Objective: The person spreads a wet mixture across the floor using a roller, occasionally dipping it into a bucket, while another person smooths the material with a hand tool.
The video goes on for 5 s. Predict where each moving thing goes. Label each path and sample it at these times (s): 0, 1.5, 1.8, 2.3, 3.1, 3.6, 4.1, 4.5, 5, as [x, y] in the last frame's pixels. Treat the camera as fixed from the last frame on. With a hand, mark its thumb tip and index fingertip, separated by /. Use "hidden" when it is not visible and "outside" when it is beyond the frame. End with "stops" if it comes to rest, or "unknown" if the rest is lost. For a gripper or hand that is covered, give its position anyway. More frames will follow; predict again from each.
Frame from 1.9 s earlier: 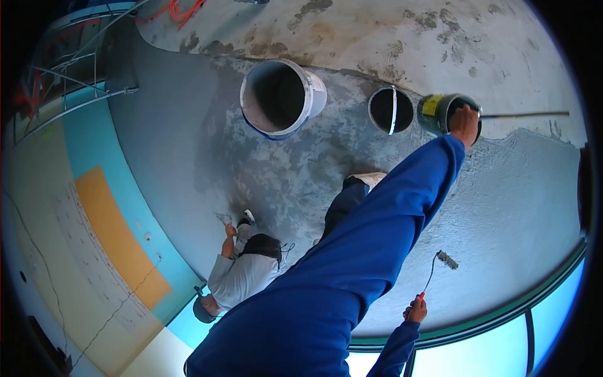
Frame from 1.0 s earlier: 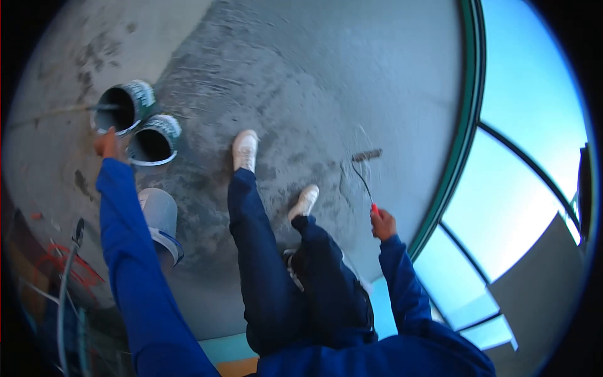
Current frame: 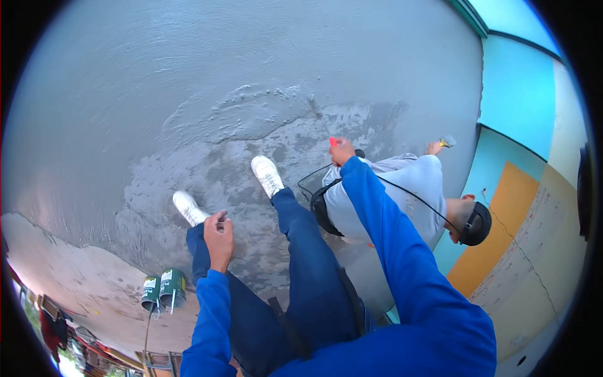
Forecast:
small paint roller with red handle: [325, 127] [311, 124] [243, 166] [312, 100] [275, 141] [259, 147] [296, 134] [257, 171] [269, 233]
left hand: [227, 220]/[224, 212] [242, 213]/[242, 207] [243, 215]/[244, 210] [243, 217]/[244, 210] [242, 214]/[243, 209] [243, 214]/[243, 208] [243, 218]/[244, 211] [228, 205]/[230, 206] [244, 259]/[246, 255]
right hand: [330, 148]/[332, 141] [312, 144]/[315, 139] [245, 182]/[250, 172] [306, 122]/[306, 122] [278, 161]/[282, 155] [256, 167]/[260, 157] [289, 156]/[291, 152] [248, 189]/[253, 182] [233, 277]/[266, 262]

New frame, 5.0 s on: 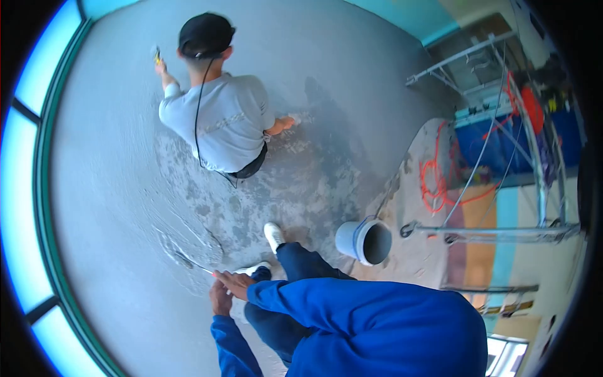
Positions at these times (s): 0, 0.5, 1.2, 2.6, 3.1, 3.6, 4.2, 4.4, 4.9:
small paint roller with red handle: [199, 266] [185, 273] [184, 292] [226, 349] [215, 332] [186, 246] [148, 188] [146, 189] [162, 200]
left hand: [222, 280]/[226, 275] [192, 285]/[195, 293] [182, 304]/[186, 315] [234, 356]/[242, 360] [235, 346]/[235, 345] [207, 266]/[202, 268] [245, 267]/[246, 270] [269, 283]/[271, 284] [262, 285]/[263, 286]
right hand: [231, 292]/[216, 271] [361, 251]/[365, 239] [334, 363]/[335, 361] [388, 264]/[385, 259] [323, 297]/[316, 288] [200, 265]/[207, 263] [154, 192]/[152, 186] [150, 192]/[148, 186] [169, 200]/[168, 196]

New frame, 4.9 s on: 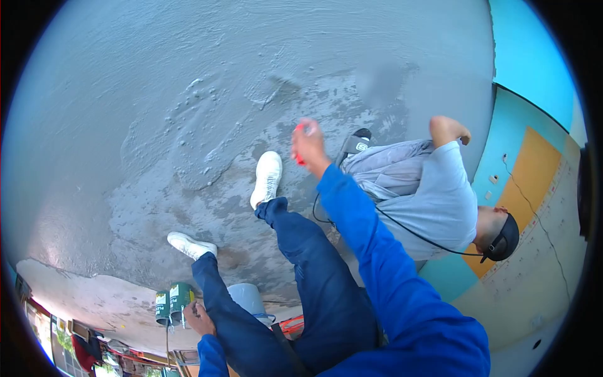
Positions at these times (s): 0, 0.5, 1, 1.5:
small paint roller with red handle: [294, 111] [301, 101] [285, 100] [193, 166]
left hand: [197, 305]/[194, 302] [199, 302]/[196, 299] [196, 304]/[190, 298] [204, 275]/[198, 266]
right hand: [296, 131]/[301, 121] [289, 118]/[296, 113] [279, 116]/[288, 109] [194, 185]/[200, 176]

